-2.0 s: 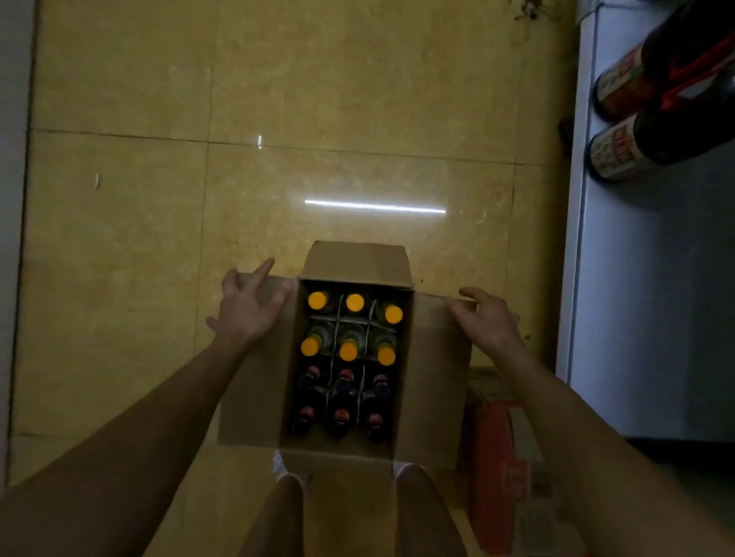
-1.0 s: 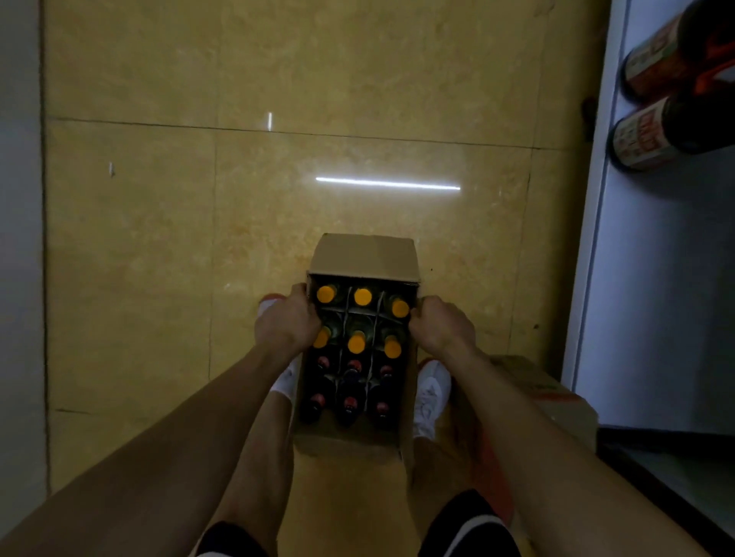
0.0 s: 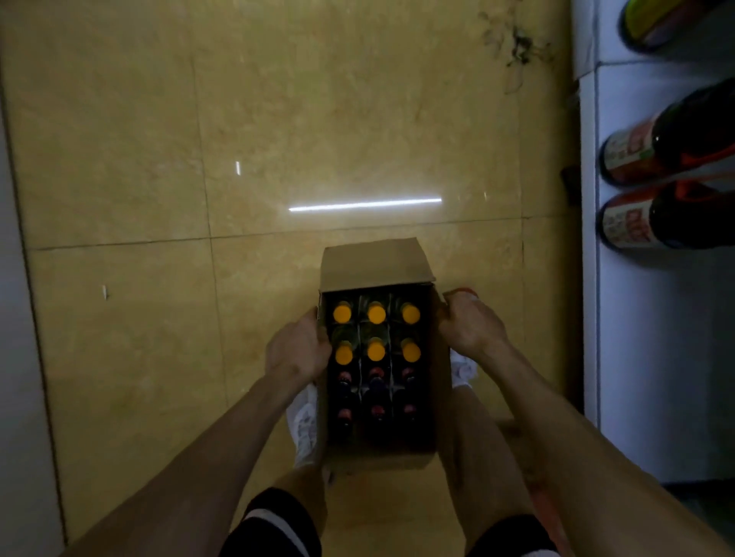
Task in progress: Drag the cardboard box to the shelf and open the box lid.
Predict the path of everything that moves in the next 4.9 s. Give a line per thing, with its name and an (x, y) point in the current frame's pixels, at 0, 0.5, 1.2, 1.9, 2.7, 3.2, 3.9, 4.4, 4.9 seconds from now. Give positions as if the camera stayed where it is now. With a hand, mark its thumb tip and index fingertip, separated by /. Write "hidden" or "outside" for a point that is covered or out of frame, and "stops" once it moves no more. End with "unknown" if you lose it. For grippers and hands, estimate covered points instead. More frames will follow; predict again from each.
open cardboard box: (378, 362) (391, 255) (397, 96) outside outside outside outside outside outside
black-capped soy sauce bottle: (409, 418) (435, 283) (434, 89) hidden hidden outside outside outside outside
black-capped soy sauce bottle: (377, 418) (400, 281) (397, 84) hidden hidden outside outside stops
black-capped soy sauce bottle: (345, 420) (365, 283) (361, 81) hidden hidden outside outside stops
left hand: (324, 327)/(321, 324) (347, 177)/(337, 183) outside outside outside outside outside outside outside
right hand: (444, 317)/(448, 326) (479, 178)/(476, 186) outside outside outside outside outside outside outside

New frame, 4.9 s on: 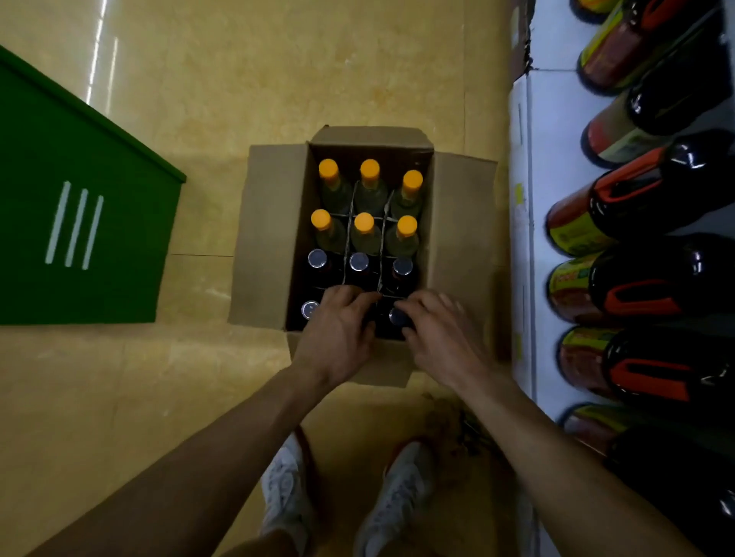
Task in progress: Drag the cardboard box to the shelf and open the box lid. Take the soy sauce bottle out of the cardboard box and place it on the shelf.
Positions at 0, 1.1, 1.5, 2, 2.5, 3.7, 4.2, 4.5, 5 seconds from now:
black-capped soy sauce bottle: (399, 316) (401, 313) (385, 308) (384, 271) (397, 257) (389, 210) (379, 24) hidden hidden
left hand: (368, 326)/(374, 294) (380, 327)/(396, 279) (392, 333)/(395, 265) (404, 317)/(383, 265) (395, 329)/(399, 277) (399, 297)/(395, 245) (387, 217)/(378, 127) unknown
right hand: (403, 325)/(394, 293) (386, 319)/(387, 303) (364, 305)/(371, 285) (344, 303)/(388, 240) (376, 293)/(395, 218) (355, 260)/(383, 196) (316, 123)/outside unknown

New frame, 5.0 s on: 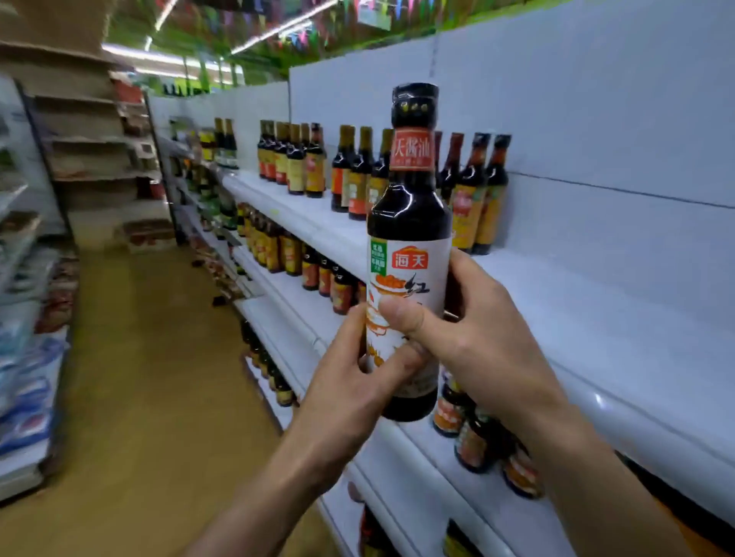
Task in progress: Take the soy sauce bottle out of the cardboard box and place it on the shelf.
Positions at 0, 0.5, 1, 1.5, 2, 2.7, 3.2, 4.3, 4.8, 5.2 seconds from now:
black-capped soy sauce bottle: (408, 264) outside outside outside outside outside outside outside hidden hidden
left hand: (426, 338)/(412, 298) outside outside outside outside outside outside (691, 303)/(683, 277) (329, 391)/(328, 370) (228, 496)/(228, 473)
right hand: (382, 304)/(398, 263) outside outside outside outside outside outside (701, 298)/(681, 275) (333, 384)/(327, 368) (240, 486)/(236, 474)

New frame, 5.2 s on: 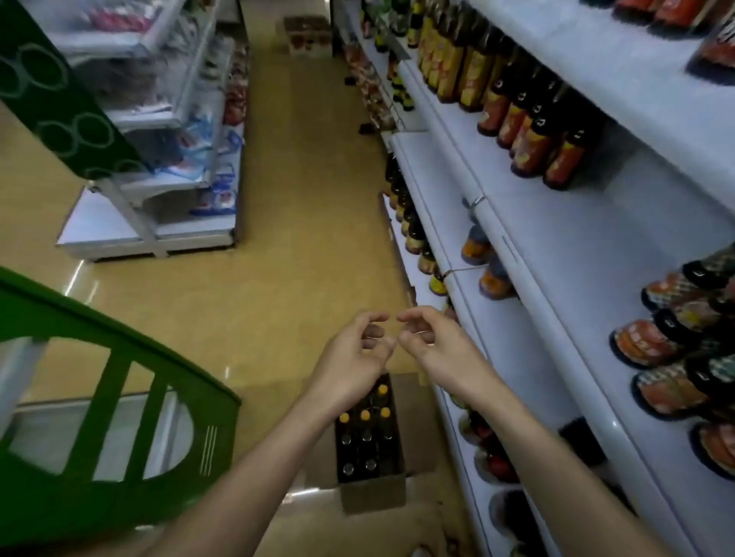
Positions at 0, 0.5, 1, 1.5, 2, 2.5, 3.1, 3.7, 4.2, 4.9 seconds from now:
black-capped soy sauce bottle: (370, 462) (370, 462) (370, 462) (368, 473) (367, 478) (368, 470) (370, 453) (372, 448) (372, 439) (379, 424)
left hand: (390, 335)/(391, 313) (362, 420)/(359, 406) (359, 451)/(358, 438) (372, 459)/(375, 447) (373, 478)/(372, 443) (375, 473)/(373, 441) (384, 455)/(368, 432) (382, 457)/(374, 436) (380, 455)/(367, 427) (390, 447)/(380, 416)
right hand: (401, 330)/(397, 317) (382, 412)/(377, 405) (365, 459)/(360, 450) (366, 474)/(359, 463) (366, 472)/(362, 462) (369, 443)/(366, 435) (359, 443)/(371, 411) (370, 434)/(367, 413) (367, 436)/(371, 415) (379, 426)/(380, 398)

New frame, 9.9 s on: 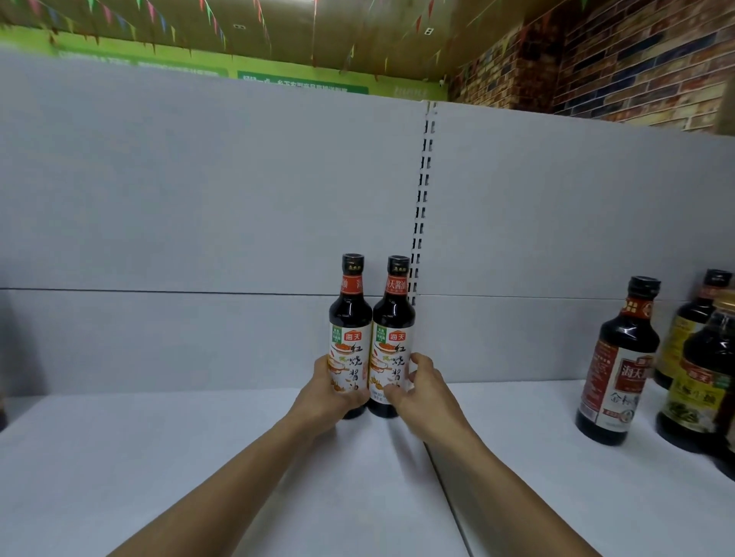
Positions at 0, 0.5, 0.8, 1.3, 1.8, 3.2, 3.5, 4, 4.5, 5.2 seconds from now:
left hand: (371, 397)/(344, 361) (381, 413)/(345, 367) (352, 414)/(317, 366) outside/(12, 545) unknown
right hand: (386, 383)/(409, 352) (383, 400)/(401, 365) (348, 409)/(350, 370) outside/(31, 530) unknown

